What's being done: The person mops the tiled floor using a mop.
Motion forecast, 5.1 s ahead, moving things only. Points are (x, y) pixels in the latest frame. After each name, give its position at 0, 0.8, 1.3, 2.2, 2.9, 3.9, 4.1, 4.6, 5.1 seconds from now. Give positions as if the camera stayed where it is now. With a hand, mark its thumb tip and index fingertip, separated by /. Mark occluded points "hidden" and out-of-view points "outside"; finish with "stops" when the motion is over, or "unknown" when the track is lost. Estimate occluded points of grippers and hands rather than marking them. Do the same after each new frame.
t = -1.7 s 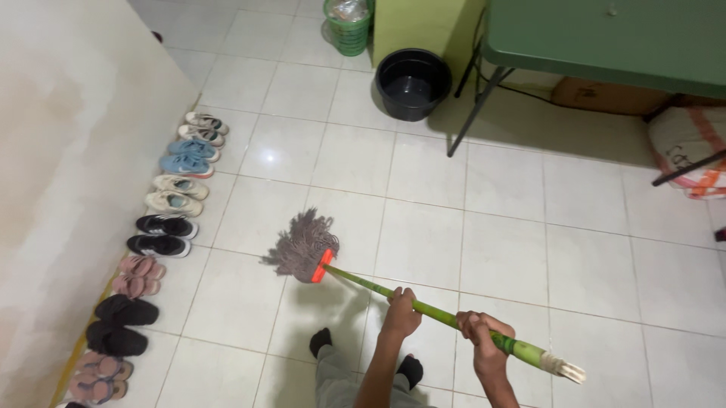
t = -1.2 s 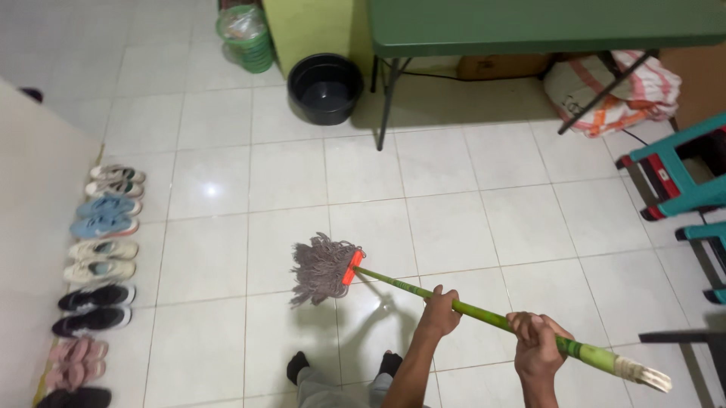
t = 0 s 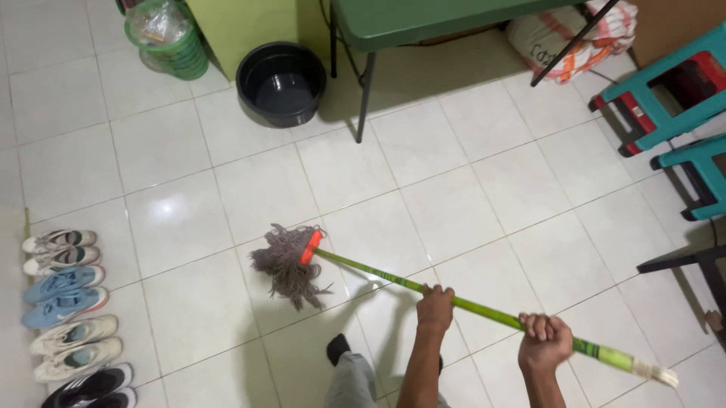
string mop with green handle: (380, 274) (294, 275) (349, 306) (462, 333) (380, 367) (289, 373) (301, 368) (341, 350) (386, 342)
left hand: (451, 304)/(450, 296) (355, 292)/(349, 283) (404, 315)/(400, 305) (533, 348)/(527, 337) (450, 366)/(442, 356) (339, 336)/(330, 333) (349, 332)/(337, 328) (377, 303)/(360, 302) (413, 298)/(401, 295)
right hand: (557, 324)/(557, 340) (396, 296)/(402, 318) (465, 320)/(474, 347) (654, 359)/(659, 381) (528, 355)/(534, 375) (354, 324)/(368, 338) (362, 317)/(376, 327) (395, 282)/(411, 289) (441, 277)/(458, 282)

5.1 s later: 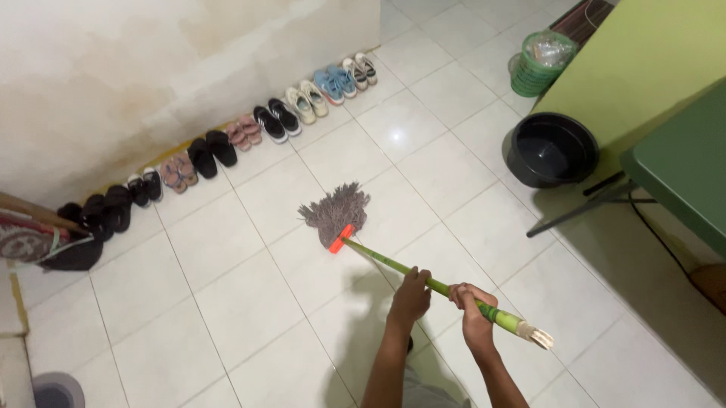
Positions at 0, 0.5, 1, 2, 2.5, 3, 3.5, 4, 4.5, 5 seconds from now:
string mop with green handle: (385, 260) (418, 332) (470, 346) (487, 321) (433, 278) (387, 235) (379, 232) (383, 236) (389, 212) (443, 178)
left hand: (429, 289)/(428, 275) (469, 362)/(470, 351) (516, 361)/(516, 354) (524, 341)/(523, 332) (477, 311)/(474, 295) (434, 262)/(431, 250) (430, 256)/(425, 247) (437, 244)/(431, 239) (449, 200)/(438, 200) (489, 141)/(475, 154)
right hand: (463, 288)/(464, 308) (524, 383)/(523, 407) (599, 393)/outside (596, 366)/(578, 373) (530, 324)/(516, 332) (474, 251)/(464, 263) (459, 247)/(457, 260) (465, 224)/(467, 239) (472, 169)/(481, 178) (503, 94)/(518, 103)

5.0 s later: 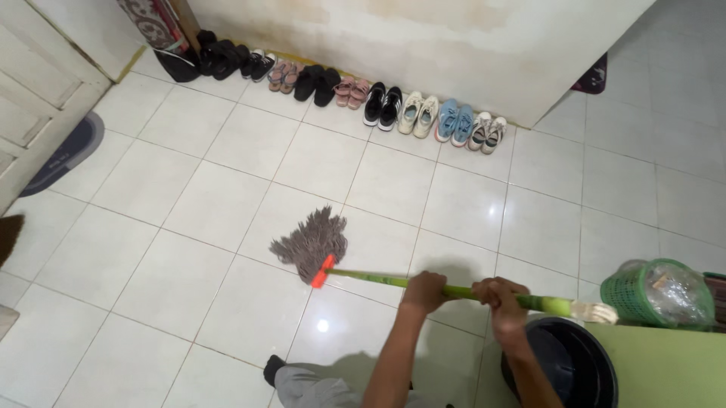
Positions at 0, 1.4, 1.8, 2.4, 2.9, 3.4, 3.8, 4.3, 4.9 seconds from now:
string mop with green handle: (378, 278) (360, 270) (304, 251) (260, 228) (258, 232) (312, 227) (374, 214) (419, 221) (397, 222)
left hand: (459, 297)/(439, 292) (422, 295)/(427, 289) (361, 273)/(365, 265) (308, 242)/(313, 235) (311, 253)/(306, 245) (363, 242)/(358, 234) (423, 231)/(420, 226) (485, 241)/(479, 236) (467, 248)/(463, 241)
right hand: (493, 277)/(495, 299) (488, 295)/(487, 303) (404, 264)/(399, 277) (330, 223)/(324, 234) (315, 232)/(321, 246) (382, 215)/(390, 226) (465, 203)/(472, 218) (555, 214)/(551, 229) (541, 239)/(532, 247)

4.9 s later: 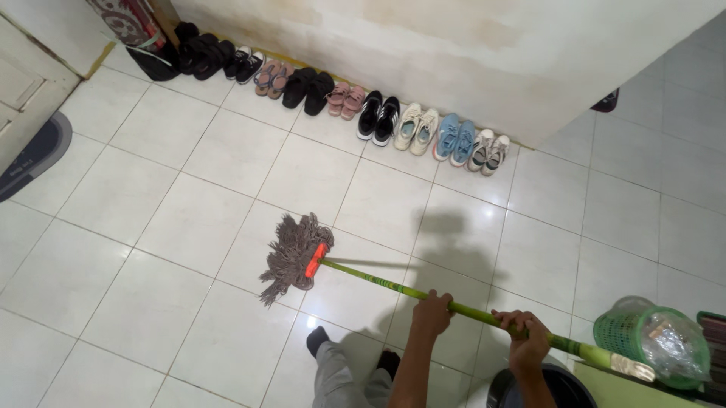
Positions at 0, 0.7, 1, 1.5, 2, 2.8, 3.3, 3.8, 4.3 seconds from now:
string mop with green handle: (378, 281) (289, 258) (258, 251) (248, 247) (324, 233) (391, 224) (348, 214) (294, 200) (240, 192)
left hand: (451, 312)/(448, 302) (351, 284)/(351, 273) (316, 272)/(316, 265) (299, 262)/(299, 252) (375, 245)/(373, 236) (458, 237)/(451, 231) (411, 226)/(408, 220) (361, 193)/(359, 192) (309, 177)/(304, 174)
right hand: (530, 319)/(521, 328) (404, 281)/(396, 288) (356, 267)/(340, 275) (320, 264)/(320, 271) (415, 238)/(416, 246) (526, 221)/(526, 228) (472, 208)/(472, 212) (411, 160)/(411, 165) (341, 131)/(340, 135)

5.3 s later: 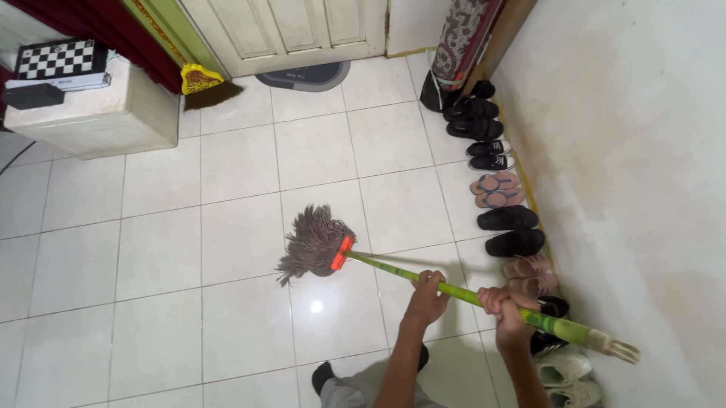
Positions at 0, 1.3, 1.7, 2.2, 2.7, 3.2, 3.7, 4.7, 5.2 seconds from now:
string mop with green handle: (390, 269) (418, 262) (376, 228) (323, 199) (303, 180) (301, 186) (345, 159) (432, 151) (393, 139)
left hand: (449, 294)/(443, 283) (480, 307)/(483, 301) (434, 257)/(434, 249) (375, 216)/(370, 206) (360, 189)/(353, 182) (357, 193)/(351, 187) (389, 167)/(387, 161) (493, 169)/(493, 156) (453, 154)/(450, 148)
right hand: (500, 301)/(497, 311) (568, 327)/(561, 333) (501, 254)/(495, 261) (411, 199)/(401, 202) (380, 140)/(374, 143) (372, 139)/(375, 158) (415, 111)/(427, 128) (579, 124)/(577, 138) (524, 107)/(521, 124)

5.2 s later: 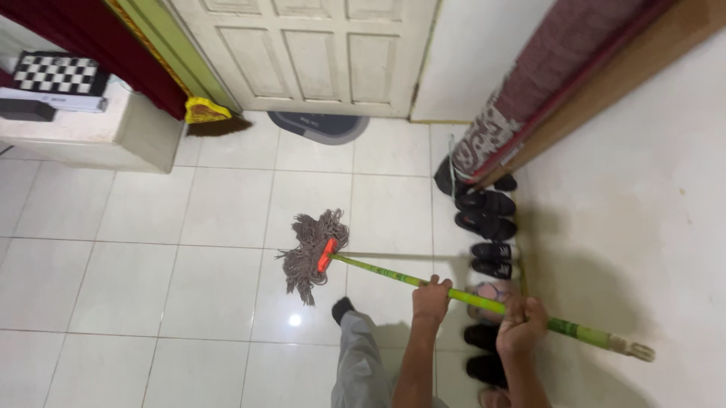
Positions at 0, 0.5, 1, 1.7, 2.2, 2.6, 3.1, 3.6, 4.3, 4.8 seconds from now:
string mop with green handle: (386, 273) (315, 230) (343, 219) (365, 220) (298, 194) (306, 196) (305, 145) (389, 136) (325, 183) (380, 129)
left hand: (449, 297)/(448, 289) (369, 244)/(369, 235) (392, 235)/(389, 228) (416, 252)/(427, 242) (346, 222)/(350, 214) (355, 207)/(360, 198) (343, 166)/(345, 157) (438, 149)/(440, 140) (373, 185)/(375, 175) (423, 154)/(424, 146)
right hand: (536, 297)/(529, 315) (415, 222)/(416, 239) (427, 201)/(426, 225) (508, 246)/(500, 263) (386, 211)/(384, 225) (393, 165)/(398, 179) (363, 124)/(371, 132) (494, 92)/(501, 106) (416, 120)/(423, 129) (473, 99)/(482, 107)

